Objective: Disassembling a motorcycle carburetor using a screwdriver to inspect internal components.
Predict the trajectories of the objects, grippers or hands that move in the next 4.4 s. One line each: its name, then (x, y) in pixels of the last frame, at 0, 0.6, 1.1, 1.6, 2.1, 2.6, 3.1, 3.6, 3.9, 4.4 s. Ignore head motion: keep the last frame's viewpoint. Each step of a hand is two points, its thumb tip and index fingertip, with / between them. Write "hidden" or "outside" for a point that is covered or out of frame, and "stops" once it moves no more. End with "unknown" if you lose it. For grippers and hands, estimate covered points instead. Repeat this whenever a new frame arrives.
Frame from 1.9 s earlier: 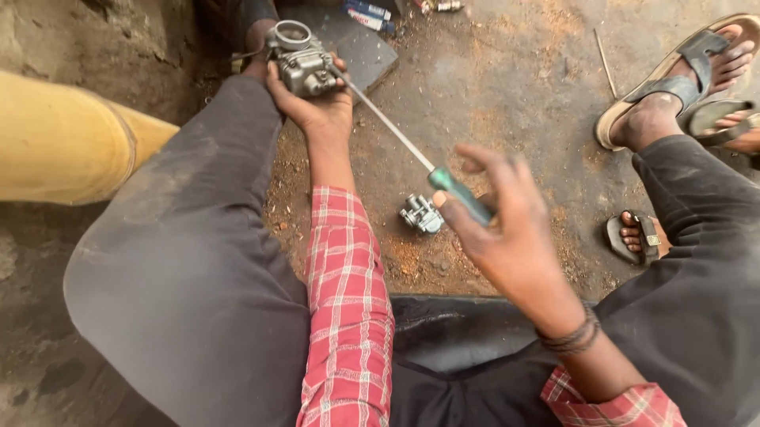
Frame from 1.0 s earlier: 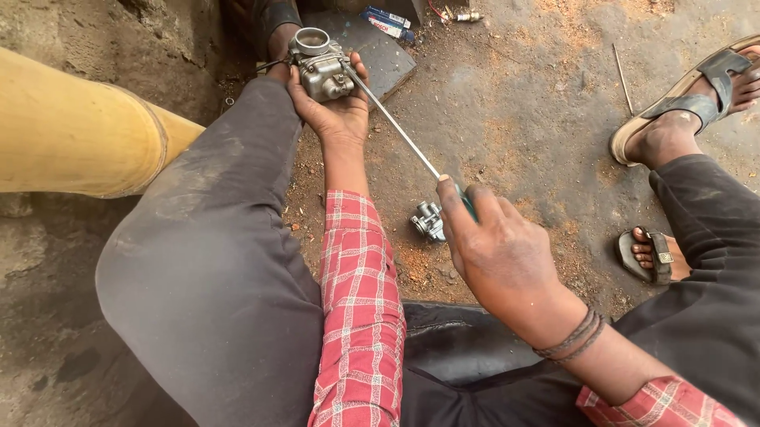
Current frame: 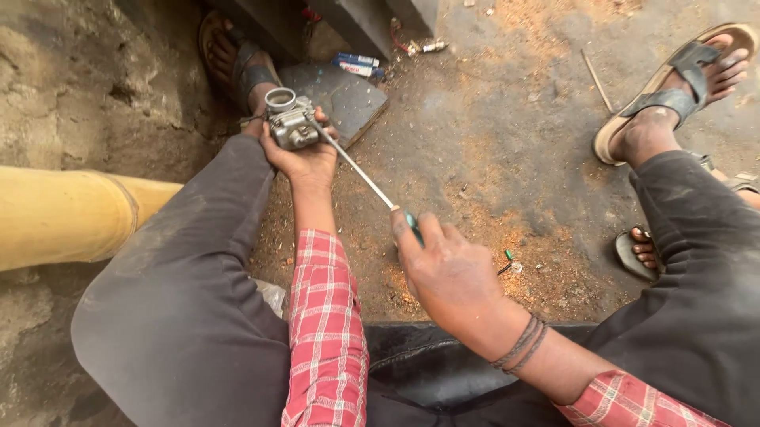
metal carburetor with black wire and yellow connector: (291, 120) (299, 117) (316, 118) (318, 120) (318, 127) (317, 130) (317, 133) (319, 134) (315, 127) (313, 128)
long screwdriver with green handle: (378, 192) (395, 199) (400, 198) (398, 201) (396, 208) (394, 207) (395, 209) (397, 210) (391, 207) (393, 203)
left hand: (262, 124)/(301, 102) (271, 118)/(308, 98) (280, 109)/(326, 97) (291, 115)/(322, 103) (290, 122)/(319, 109) (290, 128)/(315, 113) (290, 129)/(316, 115) (287, 100)/(320, 112) (289, 116)/(319, 106) (287, 127)/(311, 110)
right hand: (408, 249)/(402, 210) (428, 259)/(419, 221) (438, 277)/(425, 226) (438, 283)/(425, 230) (424, 285)/(421, 235) (425, 285)/(419, 233) (428, 286)/(418, 231) (429, 272)/(418, 232) (424, 269)/(413, 231) (426, 281)/(416, 230)

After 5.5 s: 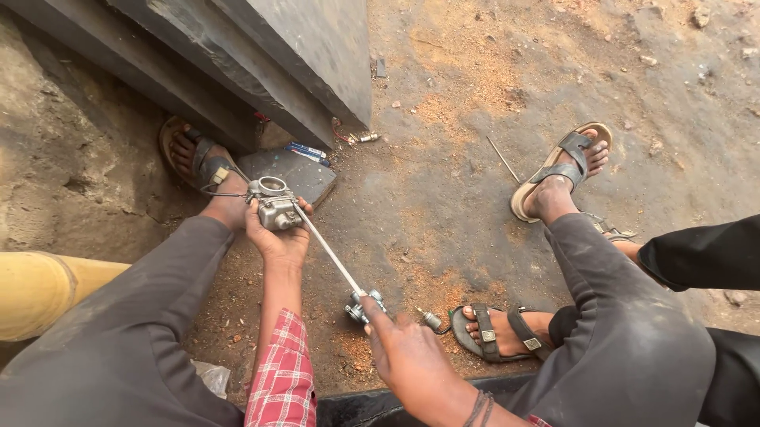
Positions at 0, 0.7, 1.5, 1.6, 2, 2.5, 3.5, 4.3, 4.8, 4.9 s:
metal carburetor with black wire and yellow connector: (277, 205) (261, 204) (272, 199) (272, 200) (280, 203) (273, 202) (285, 203) (300, 217) (350, 229) (344, 230)
long screwdriver with green handle: (348, 278) (361, 280) (360, 277) (359, 281) (361, 283) (357, 281) (363, 284) (371, 290) (379, 252) (386, 252)
left hand: (252, 203)/(279, 191) (230, 208)/(262, 184) (235, 208)/(280, 186) (235, 205)/(277, 186) (237, 208)/(278, 192) (236, 202)/(278, 193) (260, 203)/(295, 197) (269, 215)/(312, 213) (322, 216)/(359, 226) (321, 217)/(356, 230)
right hand: (373, 334)/(369, 297) (399, 337)/(387, 293) (389, 330)/(384, 294) (388, 331)/(382, 296) (389, 332)/(382, 296) (392, 331)/(383, 293) (391, 323)/(383, 296) (407, 315)/(417, 297) (388, 241)/(400, 230) (396, 263)/(401, 244)

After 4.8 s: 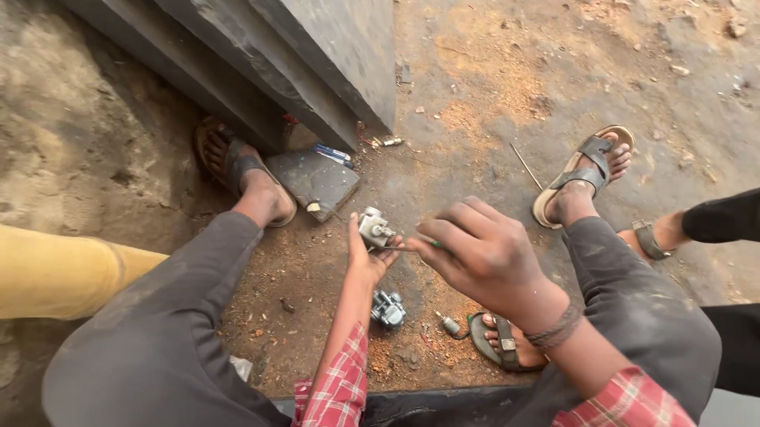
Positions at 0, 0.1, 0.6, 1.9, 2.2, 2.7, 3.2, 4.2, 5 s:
metal carburetor with black wire and yellow connector: (375, 229) (369, 230) (371, 245) (366, 247) (372, 244) stops
long screwdriver with green handle: (416, 248) (419, 248) (423, 267) (434, 270) (434, 270) (433, 274) (432, 281) (421, 279) (424, 284)
left hand: (349, 215)/(383, 226) (348, 217)/(380, 230) (357, 228)/(376, 247) (348, 230)/(375, 249) (353, 228)/(380, 244) stops
right hand: (424, 238)/(438, 227) (429, 260)/(435, 241) (475, 293)/(440, 268) (473, 309)/(453, 281) (467, 307)/(448, 279) (470, 309)/(454, 281) (465, 292)/(464, 285) (468, 319)/(458, 282) (474, 331)/(443, 290)

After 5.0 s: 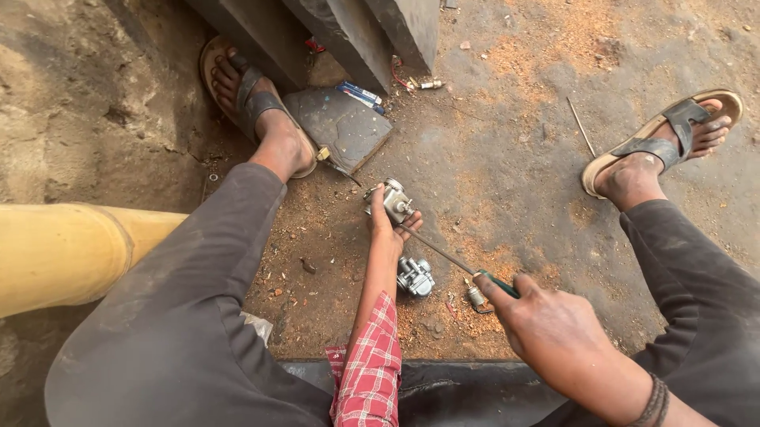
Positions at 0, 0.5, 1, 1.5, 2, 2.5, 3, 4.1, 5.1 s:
metal carburetor with black wire and yellow connector: (394, 202) (393, 205) (395, 202) (401, 192) (487, 191) (531, 220) (544, 228) (526, 254) (511, 272)
long screwdriver with green handle: (460, 263) (456, 268) (487, 249) (495, 253) (499, 214) stops
left hand: (377, 184)/(402, 201) (377, 189)/(401, 201) (376, 190)/(398, 202) (378, 184)/(410, 186) (498, 209)/(477, 163) (499, 255)/(524, 206) (504, 269)/(523, 222) (501, 269)/(501, 245) (496, 268)/(506, 253)
right hand: (513, 320)/(479, 271) (490, 311)/(476, 273) (534, 272)/(526, 254) (511, 291)/(501, 266) (509, 194)/(501, 176) (546, 224)/(532, 181) (528, 267)/(526, 200) (496, 297)/(521, 232) (499, 301)/(504, 253)

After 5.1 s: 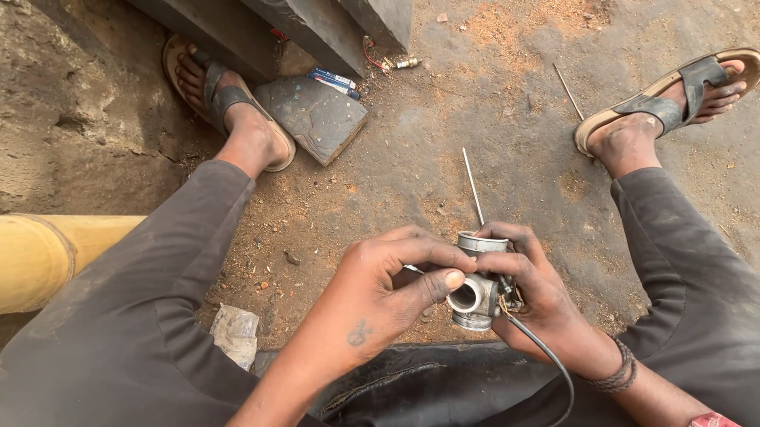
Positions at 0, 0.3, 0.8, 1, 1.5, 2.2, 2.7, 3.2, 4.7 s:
metal carburetor with black wire and yellow connector: (480, 282) (482, 282) (489, 268) (488, 267) (487, 263) (480, 252) (484, 250) (485, 261) (463, 288)
left hand: (457, 283)/(468, 265) (459, 286)/(474, 266) (427, 310)/(483, 248) (441, 285)/(469, 253) (442, 266)/(445, 257) (439, 286)/(428, 275) (432, 281)/(450, 250) (454, 306)/(444, 286) (423, 254)/(435, 227)
right hand: (476, 309)/(473, 261) (475, 311)/(478, 259) (477, 296)/(497, 245) (481, 293)/(493, 246) (481, 292)/(489, 250) (502, 281)/(468, 260) (490, 275)/(492, 232) (481, 286)/(484, 252) (493, 332)/(461, 250)

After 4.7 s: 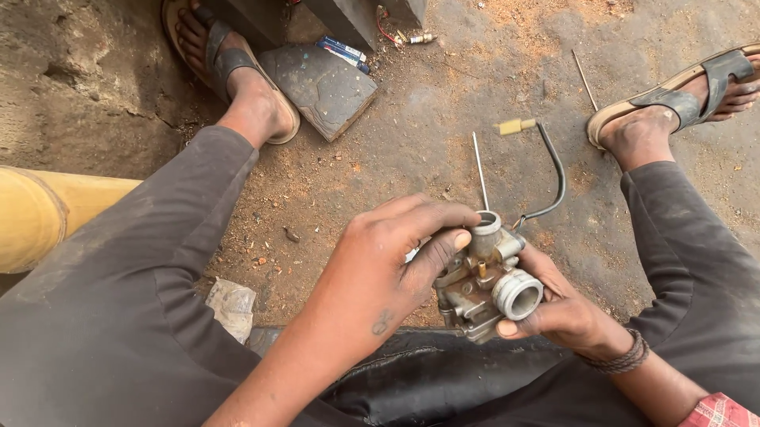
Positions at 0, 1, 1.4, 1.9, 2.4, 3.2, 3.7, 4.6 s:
metal carburetor with black wire and yellow connector: (487, 281) (475, 292) (484, 294) (484, 290) (484, 291) (482, 296) (486, 296) (507, 319)
left hand: (459, 244)/(473, 216) (461, 242)/(467, 230) (457, 272)/(466, 239) (439, 270)/(456, 233) (436, 269)/(452, 233) (433, 273)/(441, 246) (455, 270)/(456, 243) (469, 285)/(486, 253)
right hand: (510, 326)/(477, 242) (486, 338)/(466, 254) (484, 345)/(469, 250) (480, 346)/(467, 251) (479, 340)/(472, 248) (476, 346)/(475, 260) (484, 352)/(473, 258) (526, 374)/(505, 270)

